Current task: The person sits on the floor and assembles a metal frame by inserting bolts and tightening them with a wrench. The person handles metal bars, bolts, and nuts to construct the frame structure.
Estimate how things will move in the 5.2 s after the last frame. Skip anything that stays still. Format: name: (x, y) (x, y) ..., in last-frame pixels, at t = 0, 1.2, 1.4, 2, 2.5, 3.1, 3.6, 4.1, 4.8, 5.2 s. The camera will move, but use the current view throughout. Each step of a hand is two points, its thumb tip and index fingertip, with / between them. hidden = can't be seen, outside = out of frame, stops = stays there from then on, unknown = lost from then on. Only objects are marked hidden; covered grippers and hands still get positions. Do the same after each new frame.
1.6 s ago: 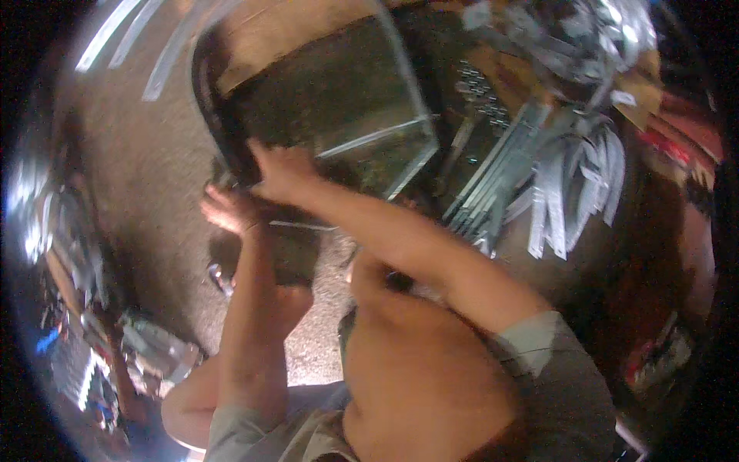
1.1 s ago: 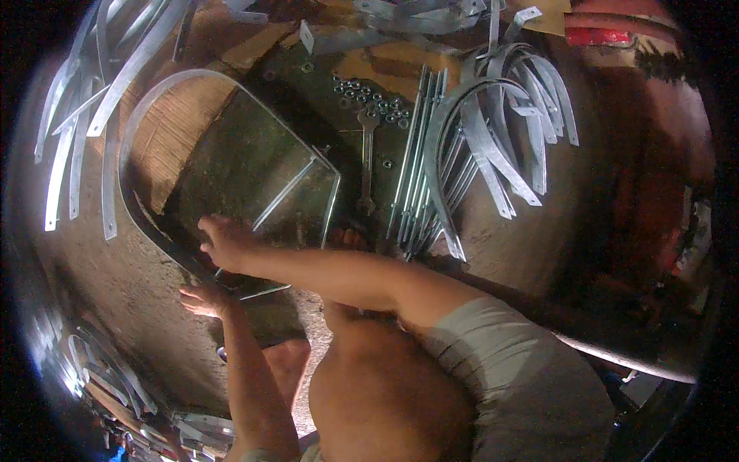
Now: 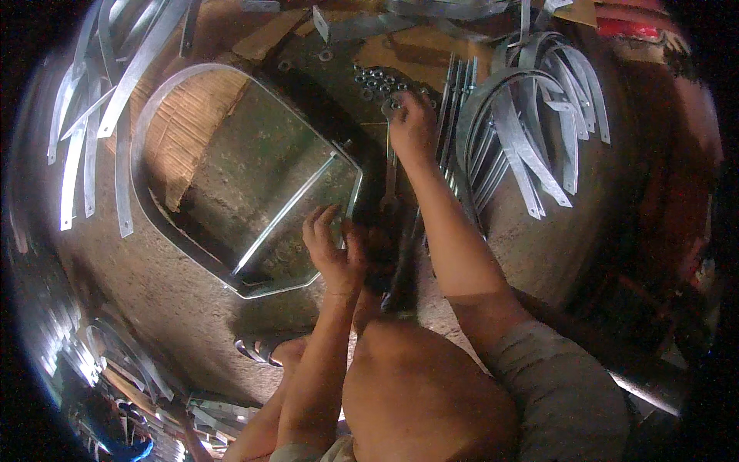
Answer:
small steel hex nut: hidden hidden hidden (292, 261) (326, 216) (299, 244) (281, 251) (349, 156) (360, 133) (365, 132)
left hand: (345, 226)/(334, 208) (346, 167)/(352, 143) (352, 188)/(349, 156) (277, 267)/(282, 257) (247, 289)/(249, 283) (247, 276)/(247, 272) (260, 286)/(244, 280) (262, 247)/(249, 242) stops
right hand: (400, 108)/(401, 98) (392, 111)/(400, 98) (402, 109)/(408, 100) (291, 264)/(280, 253) (312, 228)/(310, 218) (304, 253)/(293, 228) (289, 262)/(272, 236) (343, 172)/(344, 151) (363, 142)/(358, 127) (369, 140)/(362, 127)

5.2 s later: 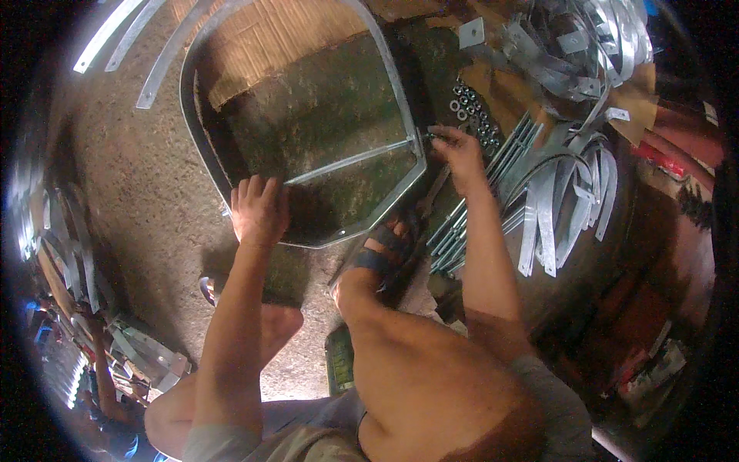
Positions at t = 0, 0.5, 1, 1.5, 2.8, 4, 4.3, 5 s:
right hand: (433, 143)/(431, 129) (436, 143)/(432, 129) (435, 141)/(436, 128) (432, 136)/(430, 125) (431, 125)/(432, 135) (435, 132)/(433, 131) (433, 128)/(434, 133) (434, 136)/(431, 125)

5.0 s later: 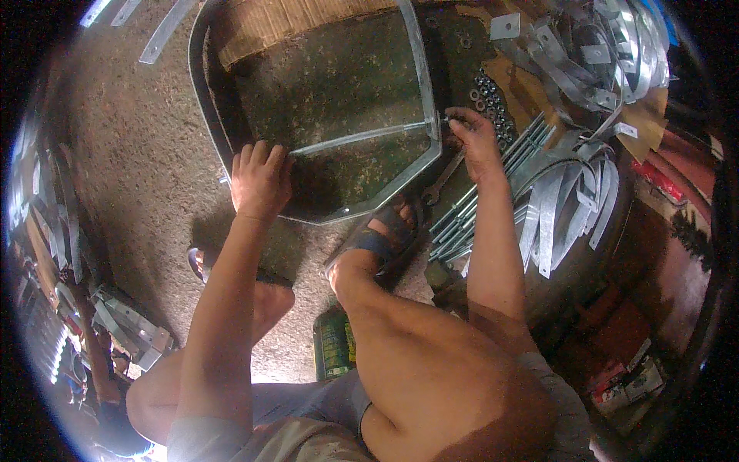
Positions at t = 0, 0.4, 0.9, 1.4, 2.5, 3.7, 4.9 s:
right hand: (449, 123)/(447, 111) (450, 113)/(447, 120) (474, 108)/(462, 125) (476, 117)/(462, 131) (474, 123)/(460, 133) (469, 127)/(457, 137) (478, 106)/(465, 114)

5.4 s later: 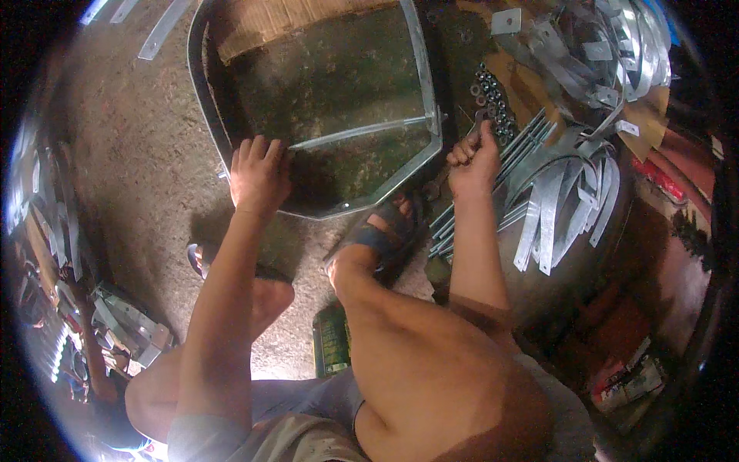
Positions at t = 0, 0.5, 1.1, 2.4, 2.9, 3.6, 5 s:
small steel hex nut: hidden (271, 179) (305, 194) (210, 190) (217, 176) (222, 174) (225, 174)
left hand: (285, 157)/(278, 149) (282, 185)/(271, 153) (312, 207)/(297, 173) (216, 190)/(210, 178) (219, 180)/(215, 167) stops
right hand: (486, 119)/(473, 138) (335, 101)/(344, 102) (332, 104)/(341, 105) (336, 105)/(342, 102) stops

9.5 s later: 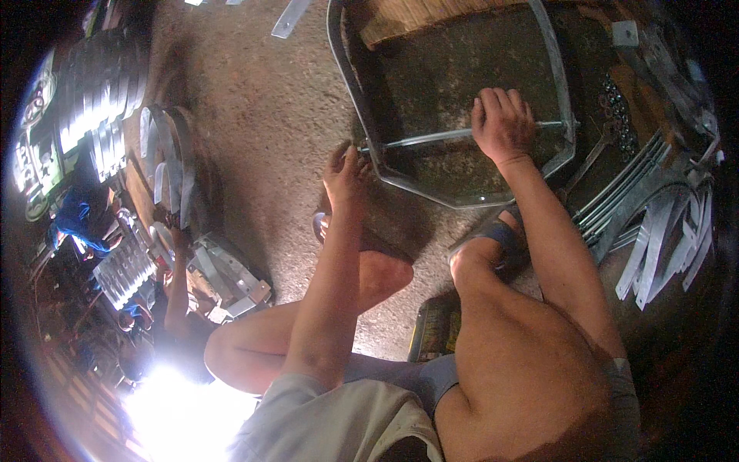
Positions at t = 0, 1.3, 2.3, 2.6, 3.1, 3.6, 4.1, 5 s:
small steel hex nut: (363, 150) (368, 150) (374, 148) (375, 147) (374, 148) (373, 148) (376, 147) (381, 145)
left hand: (354, 149)/(351, 142) (366, 161)/(359, 156) (374, 156)/(364, 161) (374, 162)/(368, 157) (374, 166)/(365, 159) (375, 158)/(364, 161) (376, 159)/(364, 161) (380, 157)/(372, 155)

